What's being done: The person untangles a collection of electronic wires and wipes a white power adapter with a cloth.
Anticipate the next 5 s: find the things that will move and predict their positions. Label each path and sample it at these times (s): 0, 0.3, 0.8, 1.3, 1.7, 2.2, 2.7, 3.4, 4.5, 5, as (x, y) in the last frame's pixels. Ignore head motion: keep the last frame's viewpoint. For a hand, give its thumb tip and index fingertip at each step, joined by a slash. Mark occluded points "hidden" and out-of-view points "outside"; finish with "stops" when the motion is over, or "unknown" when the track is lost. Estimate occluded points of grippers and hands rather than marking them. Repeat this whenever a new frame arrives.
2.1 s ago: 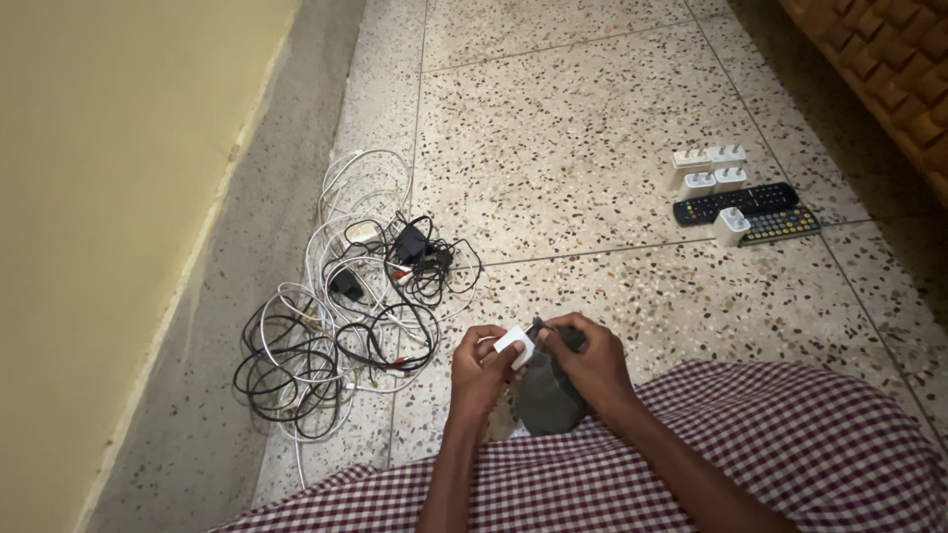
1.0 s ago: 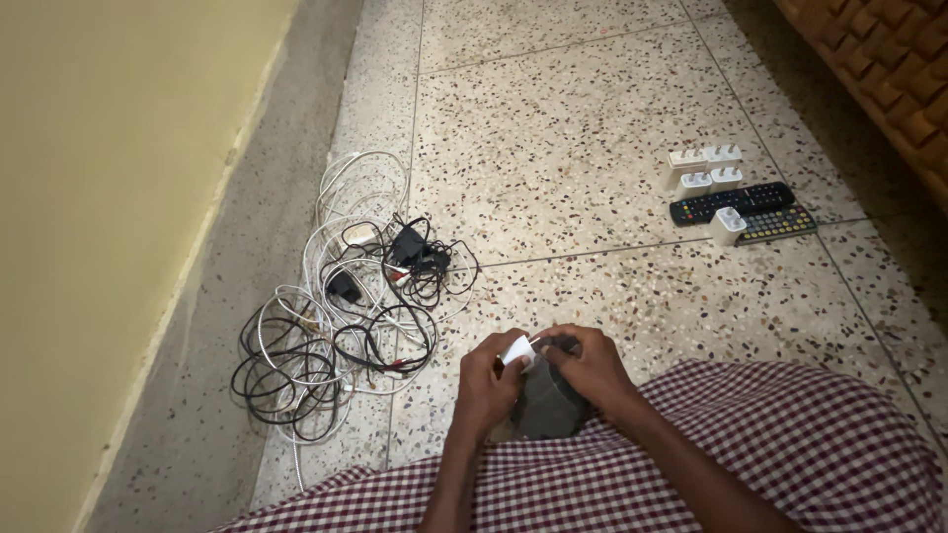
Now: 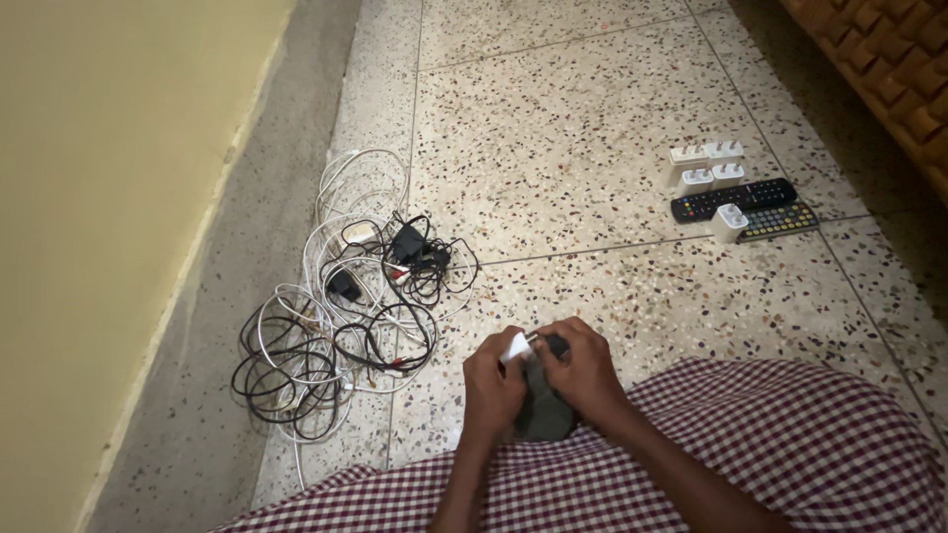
small white power adapter: (515, 349) (517, 350) (502, 340) (519, 341) (528, 344) (512, 341) (527, 345) (522, 348) (530, 348) (536, 349)
dark green cloth: (544, 397) (552, 390) (534, 388) (545, 386) (545, 385) (536, 393) (564, 354) (547, 380) (548, 388) (553, 387)
left hand: (518, 354)/(519, 330) (520, 361)/(526, 332) (505, 342)/(498, 322) (522, 349)/(516, 322) (532, 351)/(531, 324) (516, 344)/(507, 315) (534, 353)/(528, 326) (526, 355)/(522, 325) (528, 362)/(529, 327) (531, 361)/(535, 329)
right hand: (539, 347)/(542, 336) (551, 341)/(544, 342) (539, 341)/(531, 333) (553, 332)/(545, 325) (554, 328)/(546, 320) (543, 336)/(543, 325) (585, 301)/(580, 291) (547, 339)/(538, 323) (553, 332)/(550, 327) (557, 334)/(554, 333)

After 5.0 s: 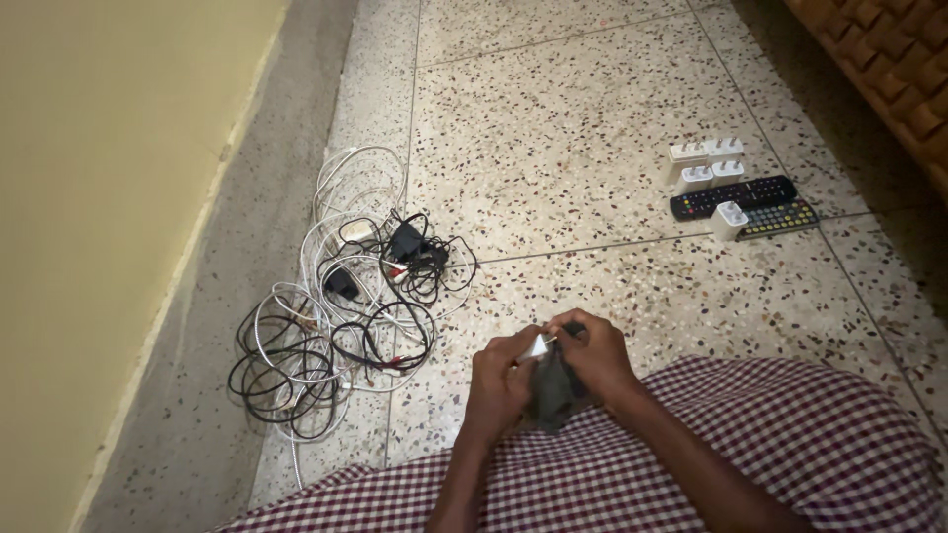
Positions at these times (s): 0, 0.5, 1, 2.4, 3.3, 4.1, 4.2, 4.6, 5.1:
small white power adapter: (535, 348) (524, 344) (514, 346) (519, 337) (529, 340) (532, 334) (537, 336) (539, 332) (530, 334)
dark green cloth: (552, 386) (543, 377) (535, 375) (539, 372) (546, 373) (542, 374) (544, 375) (547, 373) (538, 381)
left hand: (530, 360)/(534, 328) (520, 357)/(519, 327) (518, 347)/(514, 325) (519, 346)/(514, 328) (531, 347)/(523, 330) (534, 346)/(520, 338) (540, 344)/(524, 336) (542, 345)/(526, 337) (530, 346)/(522, 328)

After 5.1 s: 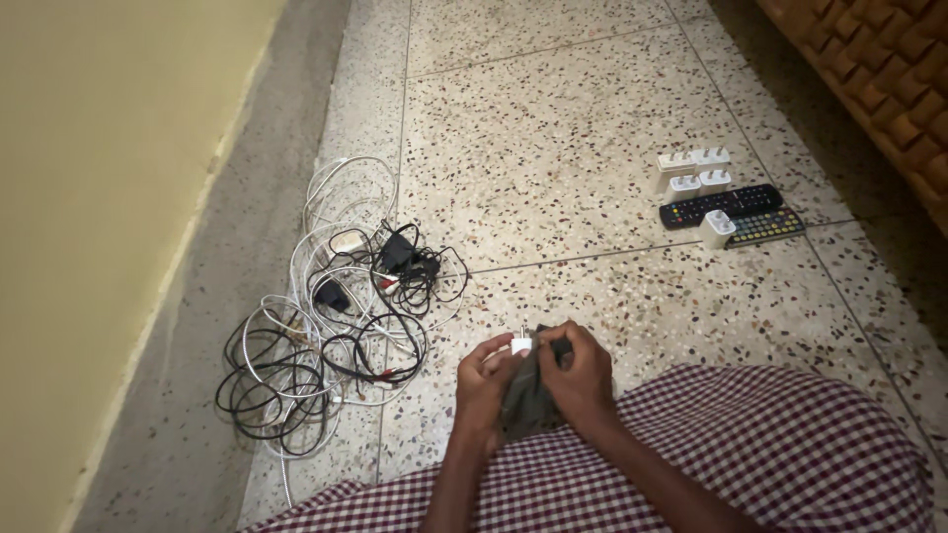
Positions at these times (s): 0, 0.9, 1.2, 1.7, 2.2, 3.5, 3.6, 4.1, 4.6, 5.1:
small white power adapter: (521, 345) (512, 347) (510, 344) (516, 341) (516, 344) (654, 236) (661, 233) (673, 232) (675, 230) (671, 224)
dark green cloth: (530, 392) (525, 389) (520, 392) (526, 386) (536, 414) (541, 393) stops
left hand: (521, 357)/(513, 339) (513, 359)/(514, 341) (508, 355)/(509, 332) (514, 353)/(513, 333) (511, 349)/(505, 326) (640, 241)/(631, 234) (648, 239)/(641, 227) (661, 238)/(659, 223) stops
right hand: (543, 343)/(548, 339) (533, 350)/(542, 337) (524, 363)/(534, 351) (534, 349)/(547, 339) (535, 354)/(532, 345) (642, 238)/(659, 234) (651, 236)/(669, 232) (665, 239)/(691, 232) (669, 237)/(694, 234) (676, 243)/(690, 235)

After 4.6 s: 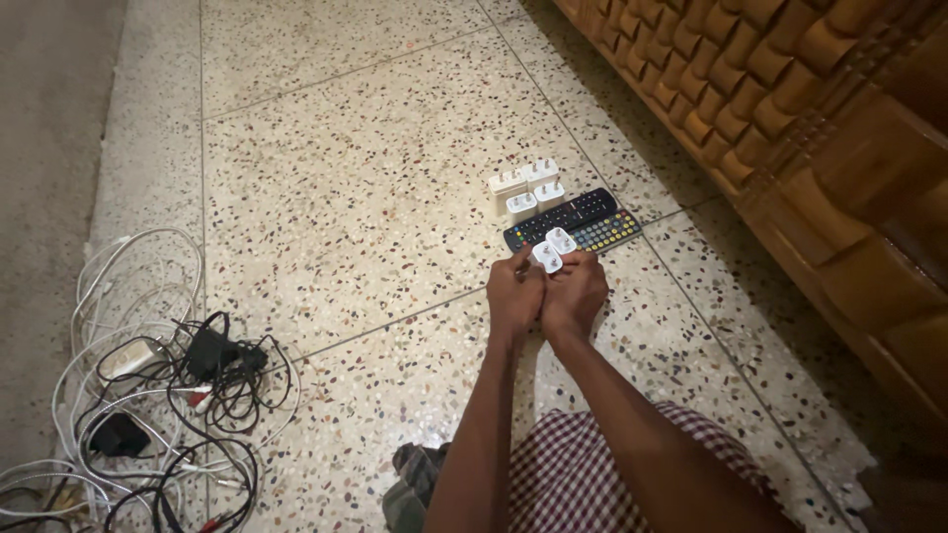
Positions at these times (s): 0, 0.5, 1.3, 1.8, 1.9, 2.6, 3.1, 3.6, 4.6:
small white power adapter: (545, 259) (539, 252) (578, 246) stops
dark green cloth: (418, 487) (418, 487) (418, 487) (418, 487) (418, 487) (418, 487) (418, 487) (418, 487) outside
cream-white power adapter: (126, 358) (126, 358) (126, 358) (126, 358) (126, 358) (112, 357) (109, 350) (46, 355) (338, 503)
left hand: (535, 267)/(529, 247) (536, 267)/(531, 247) (337, 321)/(336, 312) (79, 373)/(77, 368) (80, 365)/(70, 359) (106, 369)/(103, 361) (121, 356)/(104, 369) (48, 361)/(2, 370) (342, 514)/(320, 499)
right hand: (541, 266)/(565, 259) (550, 270)/(563, 259) (368, 321)/(375, 313) (105, 372)/(97, 358) (94, 368)/(65, 348) (156, 371)/(89, 345) (138, 364)/(146, 335) (101, 376)/(80, 324) (392, 519)/(403, 478)

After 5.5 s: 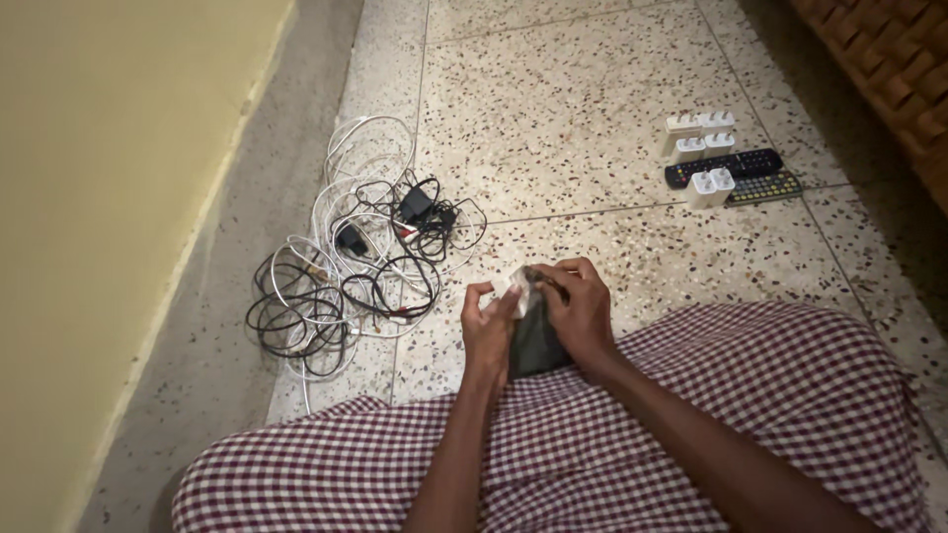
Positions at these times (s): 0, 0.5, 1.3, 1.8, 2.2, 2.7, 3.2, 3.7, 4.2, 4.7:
dark green cloth: (535, 333) (531, 348) (540, 338) (532, 357) (537, 344) (536, 351) (539, 348) (533, 359) (537, 346) (524, 343)
left hand: (514, 289)/(498, 287) (505, 288)/(499, 289) (513, 291)/(507, 290) (506, 290)/(505, 287) (511, 289)/(508, 288) (512, 292)/(509, 287) (510, 295)/(509, 291) (510, 292)/(508, 287) (508, 294)/(505, 290) (493, 285)/(493, 286)
right hand: (541, 286)/(536, 266) (529, 311)/(522, 286) (541, 287)/(543, 273) (523, 312)/(523, 297) (534, 292)/(538, 278) (529, 302)/(533, 291) (540, 294)/(546, 281) (528, 306)/(524, 294) (537, 297)/(537, 282) (535, 310)/(519, 285)

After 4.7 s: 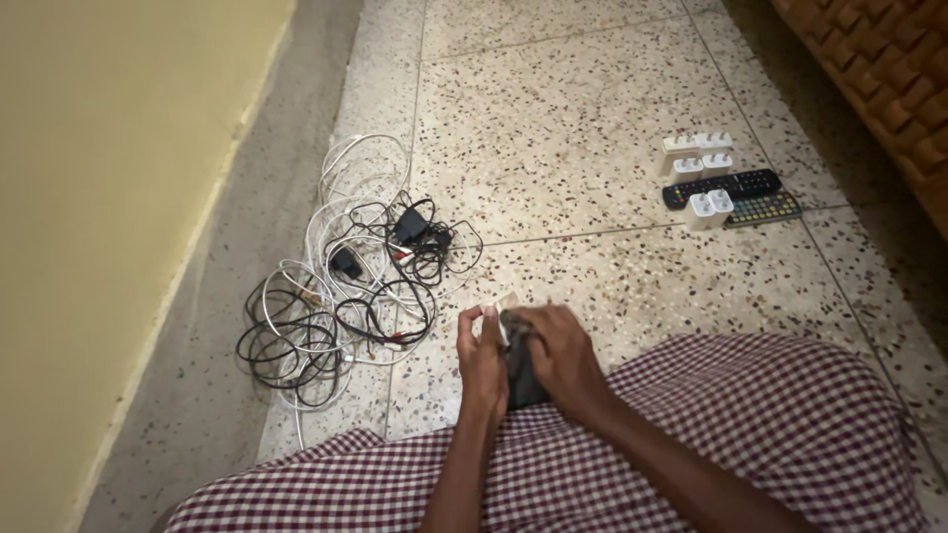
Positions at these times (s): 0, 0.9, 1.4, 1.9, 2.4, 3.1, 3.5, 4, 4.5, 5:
dark green cloth: (523, 364) (520, 368) (533, 359) (533, 360) (537, 357) (535, 365) (532, 373) (542, 359) (542, 368) (539, 381)
cream-white power adapter: (496, 317) (500, 309) (508, 315) (507, 310) (516, 309) (511, 312) (508, 311) (517, 310) (515, 316) (504, 310)
left hand: (490, 309)/(490, 309) (499, 321)/(492, 304) (505, 321)/(500, 294) (515, 319)/(512, 286) (511, 317)/(506, 288) (507, 320)/(501, 294) (505, 318)/(501, 289) (517, 325)/(513, 296) (514, 320)/(511, 292) (498, 313)/(492, 287)
right hand: (533, 336)/(517, 311) (531, 337)/(514, 313) (551, 322)/(528, 296) (547, 318)/(534, 297) (551, 309)/(549, 293) (547, 319)/(540, 301) (541, 328)/(542, 314) (545, 304)/(547, 294) (550, 314)/(550, 303) (541, 330)/(536, 315)

